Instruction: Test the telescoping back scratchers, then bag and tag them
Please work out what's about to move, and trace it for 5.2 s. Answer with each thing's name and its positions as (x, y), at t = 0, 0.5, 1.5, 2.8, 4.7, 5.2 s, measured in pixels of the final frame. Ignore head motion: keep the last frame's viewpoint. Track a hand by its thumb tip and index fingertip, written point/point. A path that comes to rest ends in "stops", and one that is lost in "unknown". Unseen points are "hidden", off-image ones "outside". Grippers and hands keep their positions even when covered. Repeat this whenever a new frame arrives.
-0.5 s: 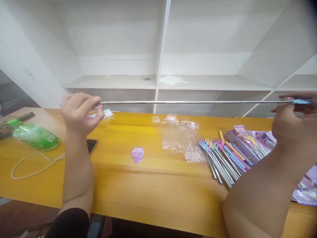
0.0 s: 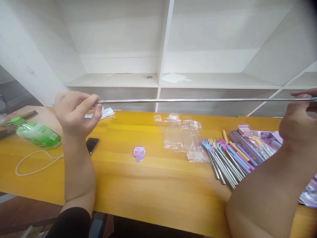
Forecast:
blue telescoping back scratcher: (191, 100) (180, 110) (161, 119) (157, 130) (190, 108) (189, 108)
left hand: (98, 103)/(99, 102) (131, 116)/(133, 115) (147, 121)/(145, 122) (156, 130)/(154, 130) (114, 103)/(114, 104) (113, 103)/(114, 104)

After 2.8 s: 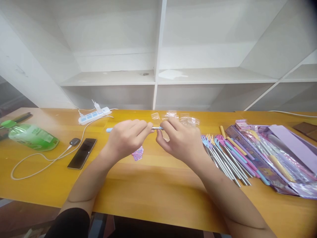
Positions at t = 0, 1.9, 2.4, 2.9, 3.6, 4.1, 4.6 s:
blue telescoping back scratcher: (153, 128) (186, 105) (185, 105) (176, 112) (159, 121) (158, 131) (159, 130)
left hand: (152, 129)/(150, 129) (107, 103)/(108, 103) (107, 102)/(107, 104) (118, 115)/(118, 115) (142, 121)/(141, 123) (153, 129)/(153, 131) (159, 130)/(155, 134)

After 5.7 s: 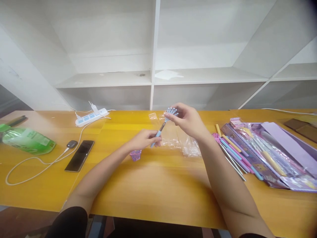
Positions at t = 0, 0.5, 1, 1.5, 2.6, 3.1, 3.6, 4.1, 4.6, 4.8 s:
blue telescoping back scratcher: (162, 126) (179, 124) (186, 121) (187, 122) (181, 125) (180, 126) (174, 117) (169, 122) stops
clear plastic bag: hidden hidden hidden hidden (118, 110) (101, 120) (98, 122) (111, 121) (130, 120) (135, 121)
left hand: (162, 139)/(160, 143) (163, 144)/(164, 141) (159, 134)/(161, 137) (166, 142)/(167, 141) (164, 152)/(164, 152) (151, 137)/(147, 117) (147, 126)/(143, 111) (149, 129)/(145, 111) (145, 119)/(150, 113) (147, 120)/(152, 115)
right hand: (163, 115)/(168, 116) (175, 103)/(178, 114) (184, 98)/(184, 110) (181, 98)/(182, 111) (162, 121)/(158, 119) (161, 123)/(157, 115) (178, 116)/(175, 129) (168, 125)/(166, 132) (168, 123)/(172, 127) (167, 124)/(175, 125)

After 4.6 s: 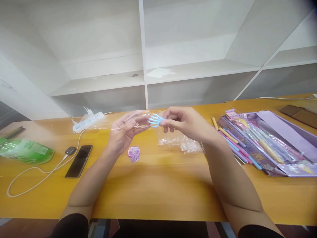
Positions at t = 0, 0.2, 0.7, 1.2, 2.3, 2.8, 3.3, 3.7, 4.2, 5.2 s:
blue telescoping back scratcher: (159, 121) (159, 122) (156, 127) (150, 117) (141, 122) (131, 118) (126, 118) (125, 116) (128, 117) (128, 121)
clear plastic bag: (121, 123) (126, 123) (135, 124) (129, 114) (116, 118) (117, 117) (121, 117) (121, 115) (122, 114) (119, 118)
left hand: (136, 121)/(141, 114) (137, 121)/(142, 116) (149, 128)/(151, 123) (132, 115)/(129, 111) (144, 120)/(149, 123) (139, 117)/(142, 120) (146, 123)/(149, 125) (146, 124)/(149, 125) (147, 128)/(151, 131) (157, 137)/(155, 134)
right hand: (159, 122)/(164, 126) (157, 123)/(167, 123) (155, 129)/(172, 121) (164, 123)/(167, 125) (153, 125)/(158, 122) (161, 119)/(160, 124) (155, 125)/(156, 129) (159, 130)/(157, 133) (151, 131)/(152, 131) (151, 128)/(154, 123)

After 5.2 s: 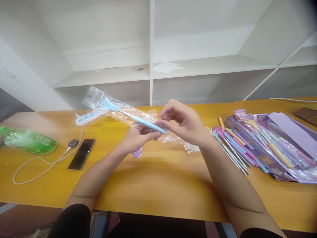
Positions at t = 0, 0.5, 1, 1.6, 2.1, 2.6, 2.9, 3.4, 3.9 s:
blue telescoping back scratcher: (133, 116) (129, 116) (125, 124) (127, 127) (129, 128) (132, 127) (132, 126) (151, 129) (150, 141)
clear plastic bag: (124, 112) (122, 112) (114, 117) (116, 121) (117, 123) (121, 120) (124, 120) (147, 122) (148, 134)
left hand: (163, 134)/(160, 131) (162, 133)/(157, 128) (161, 142)/(158, 144) (163, 142)/(156, 150) (162, 144)/(163, 154) (161, 146)/(176, 147) (161, 148)/(178, 150) (158, 158)/(158, 163) (148, 152)/(147, 152)
right hand: (158, 124)/(161, 120) (154, 128)/(162, 128) (152, 136)/(164, 138) (154, 136)/(156, 146) (158, 134)/(161, 147) (160, 134)/(163, 147) (162, 136)/(166, 148) (155, 124)/(153, 125) (145, 139)/(150, 139)

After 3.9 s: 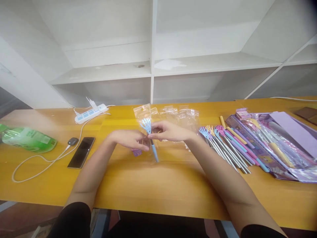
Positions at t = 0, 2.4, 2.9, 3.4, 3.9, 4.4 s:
blue telescoping back scratcher: (151, 139) (154, 146) (154, 148) (149, 151) stops
clear plastic bag: (149, 132) (155, 139) (155, 140) (150, 141) stops
purple paper tag: hidden hidden (171, 103) (173, 117) (163, 119) (153, 128)
left hand: (149, 150)/(148, 151) (153, 132)/(150, 136) (150, 127)/(148, 132) (148, 122)/(144, 121) (148, 124)/(144, 122) (149, 121)/(145, 121)

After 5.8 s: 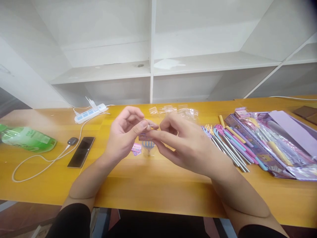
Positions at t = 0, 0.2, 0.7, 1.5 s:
clear plastic bag: (148, 143) (149, 143) (152, 142) (150, 132)
purple paper tag: (145, 138) (146, 139) (151, 138) (150, 117)
left hand: (148, 122)/(141, 118) (149, 123)/(141, 119) (148, 121)/(145, 119) (155, 122)/(157, 124)
right hand: (159, 138)/(149, 136) (158, 139)/(149, 138) (157, 132)/(154, 128) (165, 116)/(151, 115)

